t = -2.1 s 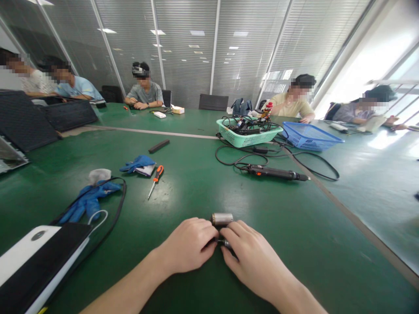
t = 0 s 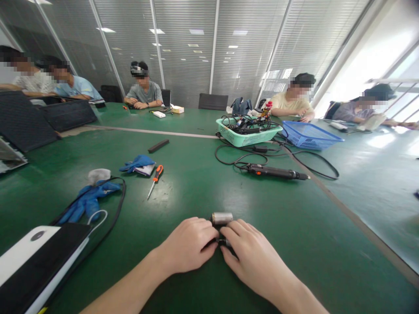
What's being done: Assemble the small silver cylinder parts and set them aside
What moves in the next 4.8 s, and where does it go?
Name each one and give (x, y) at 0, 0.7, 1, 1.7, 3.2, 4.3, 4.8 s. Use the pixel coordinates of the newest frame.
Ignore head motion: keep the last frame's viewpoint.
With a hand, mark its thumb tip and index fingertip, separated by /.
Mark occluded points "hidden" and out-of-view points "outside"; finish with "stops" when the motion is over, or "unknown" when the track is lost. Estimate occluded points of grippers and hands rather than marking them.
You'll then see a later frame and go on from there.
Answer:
silver cylinder motor with black end: (224, 242) (274, 218) (315, 215) hidden (321, 225) stops
plain silver metal cylinder: (223, 218) (223, 218) (223, 218) (223, 218) (224, 234) stops
left hand: (216, 245)/(215, 245) (222, 248)/(214, 245) (220, 246)/(214, 246) (213, 230)/(218, 221) (214, 240)/(213, 237) (212, 235)/(213, 237) (213, 237)/(214, 238)
right hand: (226, 245)/(221, 242) (276, 221)/(268, 219) (315, 216)/(307, 215) (296, 205)/(303, 206) (228, 241)/(215, 231) (223, 242)/(214, 231) (223, 241)/(214, 232)

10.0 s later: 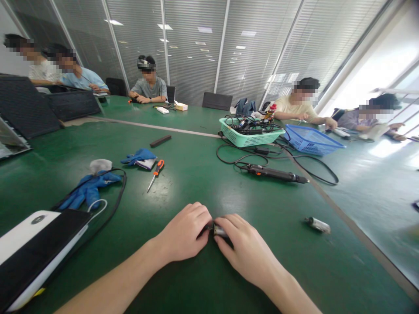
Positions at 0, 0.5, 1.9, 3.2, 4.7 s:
silver cylinder motor with black end: (318, 225) (318, 225) (318, 225) (318, 225) (236, 217)
plain silver metal cylinder: (221, 230) (222, 230) (245, 212) (296, 210) (215, 228)
right hand: (220, 236)/(213, 228) (222, 236)/(214, 227) (248, 215)/(239, 209) (301, 222)/(293, 207) (245, 227)/(231, 219)

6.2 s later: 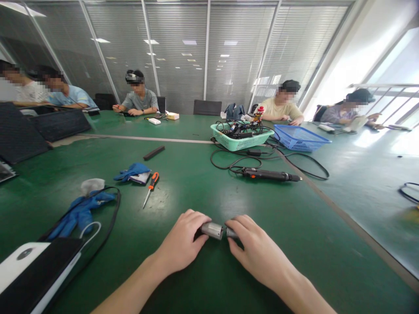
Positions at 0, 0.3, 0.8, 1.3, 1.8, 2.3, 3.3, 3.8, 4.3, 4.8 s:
silver cylinder motor with black end: (232, 233) (232, 236) (232, 236) (234, 230) (233, 247) (221, 255) (222, 251) stops
left hand: (205, 235)/(213, 225) (205, 235)/(214, 227) (208, 236)/(215, 227) (206, 235)/(213, 224) (206, 231)/(211, 221) (205, 234)/(212, 216) (208, 252)/(209, 254) (210, 250)/(210, 252) (210, 254)/(211, 254) (210, 255)/(212, 253)
right hand: (234, 237)/(223, 229) (234, 239)/(222, 232) (234, 239)/(222, 233) (236, 233)/(225, 226) (233, 250)/(223, 246) (226, 262)/(214, 254) (225, 255)/(219, 254) (224, 256)/(217, 251) (221, 255)/(216, 249) (220, 254)/(217, 249)

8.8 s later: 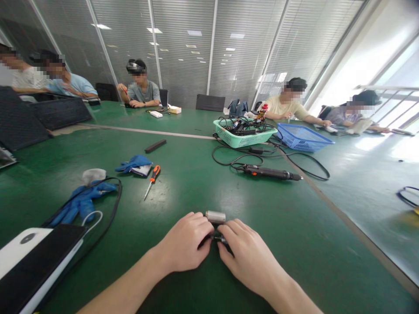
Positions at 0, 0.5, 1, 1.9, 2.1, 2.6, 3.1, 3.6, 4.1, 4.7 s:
silver cylinder motor with black end: (222, 240) (222, 240) (222, 241) (291, 211) (310, 213) (317, 218) stops
plain silver metal cylinder: (215, 217) (215, 217) (215, 217) (215, 217) (215, 217) (216, 218) (218, 227) (221, 234) stops
left hand: (209, 240)/(210, 242) (209, 240)/(210, 242) (210, 241)/(210, 243) (214, 241)/(209, 241) (213, 238)/(209, 239) (206, 231)/(216, 212) (204, 228)/(215, 226) (209, 233)/(211, 236) stops
right hand: (223, 241)/(219, 241) (223, 243)/(219, 241) (223, 246)/(218, 244) (294, 214)/(284, 210) (312, 218)/(302, 212) (259, 206)/(254, 196) (220, 233)/(212, 223) (219, 241)/(215, 233) stops

